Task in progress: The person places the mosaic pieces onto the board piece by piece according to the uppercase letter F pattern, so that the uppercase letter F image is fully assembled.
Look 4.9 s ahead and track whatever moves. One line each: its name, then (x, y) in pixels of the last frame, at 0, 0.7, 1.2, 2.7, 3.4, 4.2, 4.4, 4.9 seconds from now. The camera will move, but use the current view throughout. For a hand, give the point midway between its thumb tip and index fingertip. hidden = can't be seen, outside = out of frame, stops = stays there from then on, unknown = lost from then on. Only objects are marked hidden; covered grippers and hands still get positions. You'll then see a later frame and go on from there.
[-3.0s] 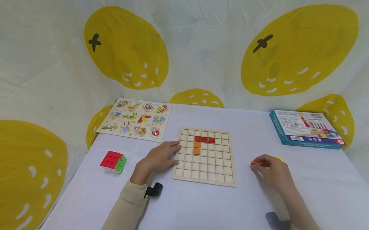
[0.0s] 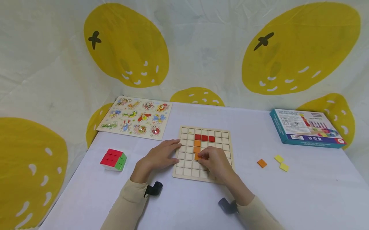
orange square mosaic tile: (262, 164) (262, 164) (262, 164) (262, 164) (262, 164) (262, 162) (263, 159) (263, 155)
right hand: (202, 160) (201, 160) (200, 160) (245, 146) (264, 157) (267, 164) (268, 161) (269, 157)

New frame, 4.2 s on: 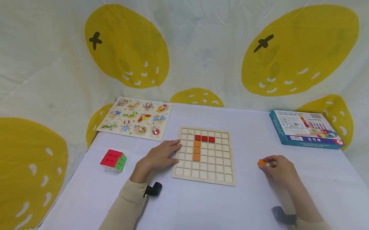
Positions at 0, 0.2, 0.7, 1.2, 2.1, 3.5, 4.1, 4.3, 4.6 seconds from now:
orange square mosaic tile: (262, 163) (263, 160) (263, 156) (242, 158) (197, 165) stops
right hand: (267, 164) (268, 162) (268, 158) (247, 162) (202, 167) (200, 169) (205, 170) (212, 167) (235, 158)

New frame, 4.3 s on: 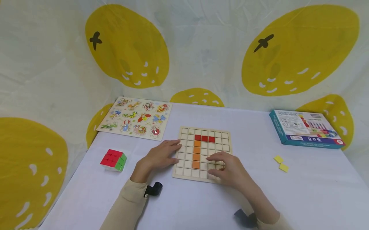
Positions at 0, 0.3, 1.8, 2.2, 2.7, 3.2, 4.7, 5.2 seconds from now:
yellow square mosaic tile: (278, 159) (278, 159) (278, 159) (279, 157) (279, 146) (260, 145) (205, 150) (204, 151)
right hand: (212, 167) (235, 158) (282, 161) (283, 158) (281, 146) (262, 146) (209, 152) (209, 154)

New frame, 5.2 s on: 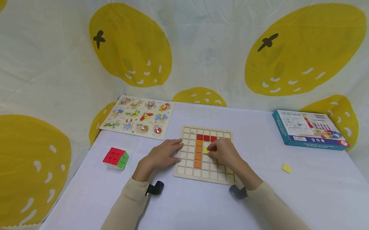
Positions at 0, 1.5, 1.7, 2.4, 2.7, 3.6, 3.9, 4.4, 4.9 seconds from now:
yellow square mosaic tile: (287, 168) (287, 168) (287, 168) (287, 168) (287, 168) (288, 165) (291, 158) (283, 156) (258, 153)
right hand: (211, 153) (225, 153) (242, 153) (284, 157) (291, 163) (292, 167) (296, 160) (288, 157) (264, 154)

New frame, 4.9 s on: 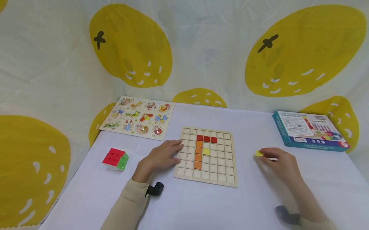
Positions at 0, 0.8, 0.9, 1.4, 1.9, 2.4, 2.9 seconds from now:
yellow square mosaic tile: (259, 154) (224, 153) (221, 152) (214, 153) stops
right hand: (264, 155) (229, 155) (226, 155) (219, 155) stops

